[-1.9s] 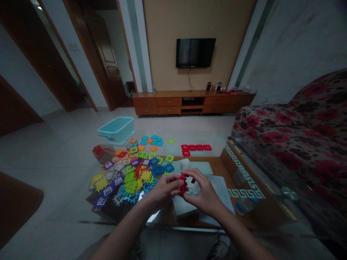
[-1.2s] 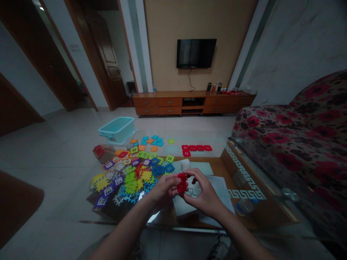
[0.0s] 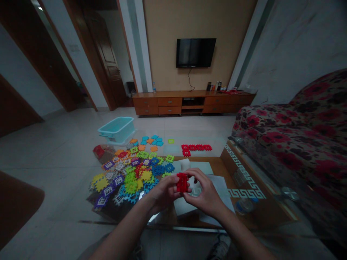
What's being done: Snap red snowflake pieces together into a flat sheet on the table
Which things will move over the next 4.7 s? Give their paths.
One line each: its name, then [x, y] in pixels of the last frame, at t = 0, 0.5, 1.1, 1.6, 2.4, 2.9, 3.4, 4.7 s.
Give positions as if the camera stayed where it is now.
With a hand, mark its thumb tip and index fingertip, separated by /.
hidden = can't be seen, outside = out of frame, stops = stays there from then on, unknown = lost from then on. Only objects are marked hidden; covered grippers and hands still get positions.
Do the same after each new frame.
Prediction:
red snowflake piece stack: [182, 183] [184, 180] [183, 182] [182, 181] [180, 177] [180, 178] [180, 177] [197, 154]
left hand: [180, 180]/[186, 178] [186, 187]/[186, 184] [186, 184]/[186, 183] [185, 180]/[184, 182] [182, 177]/[182, 178] [182, 177]/[182, 179] [183, 177]/[182, 178] [193, 243]/[191, 222]
right hand: [187, 192]/[184, 176] [191, 186]/[188, 174] [189, 188]/[186, 176] [189, 188]/[186, 173] [187, 184]/[187, 181] [188, 184]/[186, 184] [188, 184]/[186, 182] [201, 159]/[201, 159]

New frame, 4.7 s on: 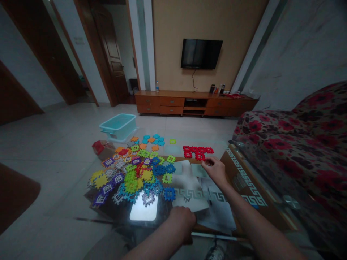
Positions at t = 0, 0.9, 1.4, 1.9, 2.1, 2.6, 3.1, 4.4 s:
left hand: [193, 248]/[191, 225] [196, 241]/[195, 225] [196, 242]/[193, 225] [197, 243]/[194, 225] stops

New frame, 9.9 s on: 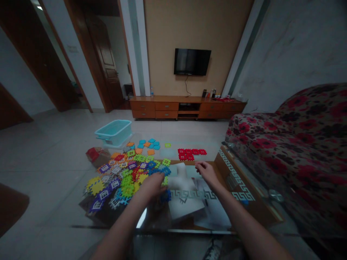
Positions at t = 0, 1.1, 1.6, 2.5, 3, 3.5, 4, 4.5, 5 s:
red snowflake piece: [119, 157] [125, 157] [124, 162] [127, 160] [157, 177] [181, 203] [184, 192] stops
yellow snowflake piece: [142, 178] [142, 178] [142, 178] [142, 178] [142, 178] [142, 178] [144, 178] [151, 179] [152, 180]
left hand: [166, 186]/[164, 182] [130, 160]/[125, 158] [129, 161]/[125, 162] [131, 160]/[129, 158] [157, 178]/[157, 172] [175, 203]/[185, 200] [154, 189]/[147, 174] [158, 195]/[157, 179] [150, 187]/[141, 174]
right hand: [196, 163]/[195, 165] [189, 197]/[185, 193] [189, 197]/[187, 195] [189, 198]/[187, 195] [178, 188]/[176, 192] [177, 191]/[176, 191] [182, 186]/[182, 188] stops

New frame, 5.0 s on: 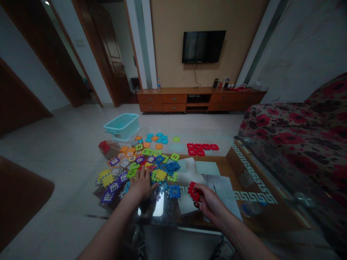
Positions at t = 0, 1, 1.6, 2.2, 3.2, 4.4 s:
left hand: [158, 183]/[148, 168] [150, 183]/[145, 171] [150, 186]/[145, 172] [150, 185]/[146, 177] [149, 184]/[145, 176] [152, 166]/[150, 163]

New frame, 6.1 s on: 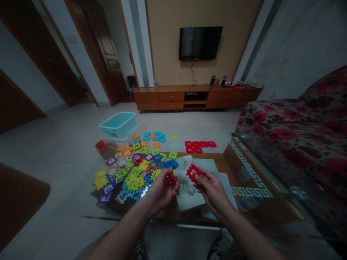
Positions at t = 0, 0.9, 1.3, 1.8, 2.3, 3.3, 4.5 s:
red snowflake piece: [194, 173] [192, 175] [189, 182] [188, 184] [188, 185] [192, 183] [187, 179]
red snowflake piece: [172, 178] [182, 179] [187, 183] [185, 185] [186, 186] [191, 183] [187, 180]
left hand: [172, 169]/[172, 173] [177, 171]/[184, 169] [184, 177]/[189, 173] [186, 177]/[187, 176] [186, 177]/[186, 178] [184, 194]/[186, 175] [181, 189]/[183, 176]
right hand: [196, 174]/[195, 167] [197, 173]/[196, 169] [194, 177]/[193, 172] [188, 189]/[186, 173] [190, 196]/[185, 177] [195, 188]/[191, 175] [192, 189]/[191, 173]

